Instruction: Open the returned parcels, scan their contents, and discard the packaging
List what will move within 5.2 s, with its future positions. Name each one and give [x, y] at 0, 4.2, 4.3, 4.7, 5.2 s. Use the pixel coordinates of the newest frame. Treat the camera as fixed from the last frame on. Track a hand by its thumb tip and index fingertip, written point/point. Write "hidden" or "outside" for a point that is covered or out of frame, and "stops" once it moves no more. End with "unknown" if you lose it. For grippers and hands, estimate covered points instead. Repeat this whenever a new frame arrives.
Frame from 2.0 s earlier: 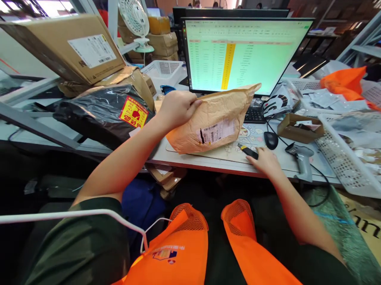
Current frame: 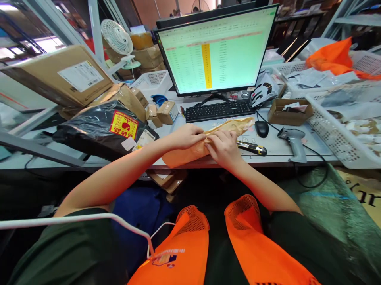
grey barcode scanner: [295, 144] [288, 139] [253, 151] [262, 151] [287, 140]
right hand: [205, 142]/[206, 139] [274, 147]/[278, 142] [251, 165]/[247, 157] [259, 165]/[257, 158] [285, 132]/[288, 133]

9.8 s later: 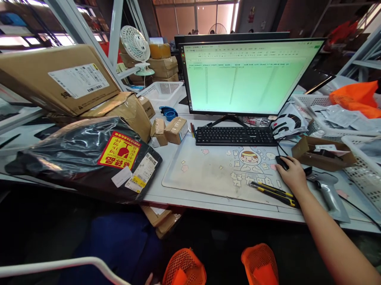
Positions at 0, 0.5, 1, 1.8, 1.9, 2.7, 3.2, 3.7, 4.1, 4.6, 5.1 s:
black plastic-wrapped parcel: [89, 158] [89, 158] [89, 158] [89, 158] [89, 158] [89, 158] [89, 158] [89, 158] [89, 158] [89, 158] [107, 160]
right hand: [277, 164]/[279, 158] [276, 163]/[279, 157] [281, 162]/[283, 155] [221, 141]/[222, 136] [221, 141]/[222, 138] [224, 138]/[228, 133] [253, 125]/[251, 122] [256, 146]/[257, 139] [253, 147]/[256, 138] [250, 148]/[251, 141] unknown

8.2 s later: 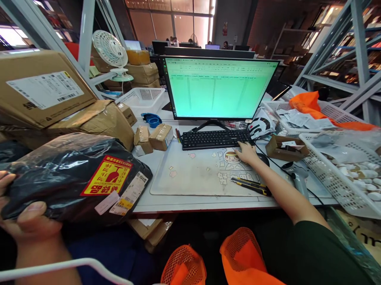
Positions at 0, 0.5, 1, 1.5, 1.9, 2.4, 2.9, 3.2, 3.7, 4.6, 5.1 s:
right hand: [236, 149]/[239, 142] [245, 150]/[247, 141] [256, 160]/[259, 153] stops

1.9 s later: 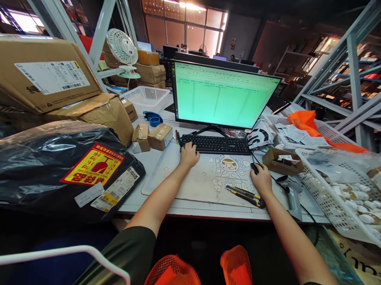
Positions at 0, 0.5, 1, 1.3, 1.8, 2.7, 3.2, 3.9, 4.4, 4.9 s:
black plastic-wrapped parcel: [68, 172] [68, 172] [68, 172] [68, 172] [68, 172] [68, 172] [68, 172] [88, 168] [137, 185] [155, 188]
left hand: [198, 152]/[196, 147] [197, 152]/[196, 148] [197, 152]/[195, 149] [197, 152]/[196, 149] [197, 152]/[196, 149] [197, 152]/[197, 149] [197, 163]/[199, 158] [3, 149]/outside [117, 201]/[116, 200] [195, 227]/[197, 221]
right hand: [253, 170]/[254, 164] [253, 170]/[253, 164] [253, 170]/[253, 164] [252, 170]/[253, 164] [252, 170]/[253, 164] [253, 170]/[253, 164] [253, 170]/[254, 164] [253, 172]/[253, 167] [242, 197]/[245, 190] [250, 198]/[250, 188]

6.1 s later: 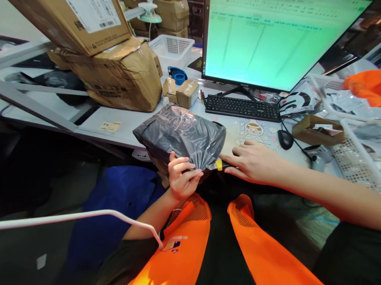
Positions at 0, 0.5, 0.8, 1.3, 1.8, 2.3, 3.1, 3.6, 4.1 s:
black and yellow utility knife: [225, 165] [278, 113] [247, 136] [259, 140] [259, 140] [259, 140] [259, 140] [259, 140] [252, 138]
black plastic-wrapped parcel: [181, 139] [182, 139] [179, 136] [182, 141] [182, 138] [181, 143] [184, 139] [192, 123] [198, 123]
left hand: [200, 171]/[199, 173] [202, 166]/[197, 169] [214, 153]/[201, 151] [194, 131]/[185, 138] [202, 158]/[194, 152] [181, 167]/[158, 165] [159, 154]/[151, 144] [164, 111]/[152, 101] [206, 143]/[197, 117]
right hand: [222, 170]/[221, 158] [267, 115]/[273, 115] [244, 140]/[245, 134] [213, 160]/[216, 161] [212, 178]/[215, 175] [214, 178]/[218, 184] [204, 171]/[211, 144] [227, 128]/[218, 131] [251, 143]/[256, 135]

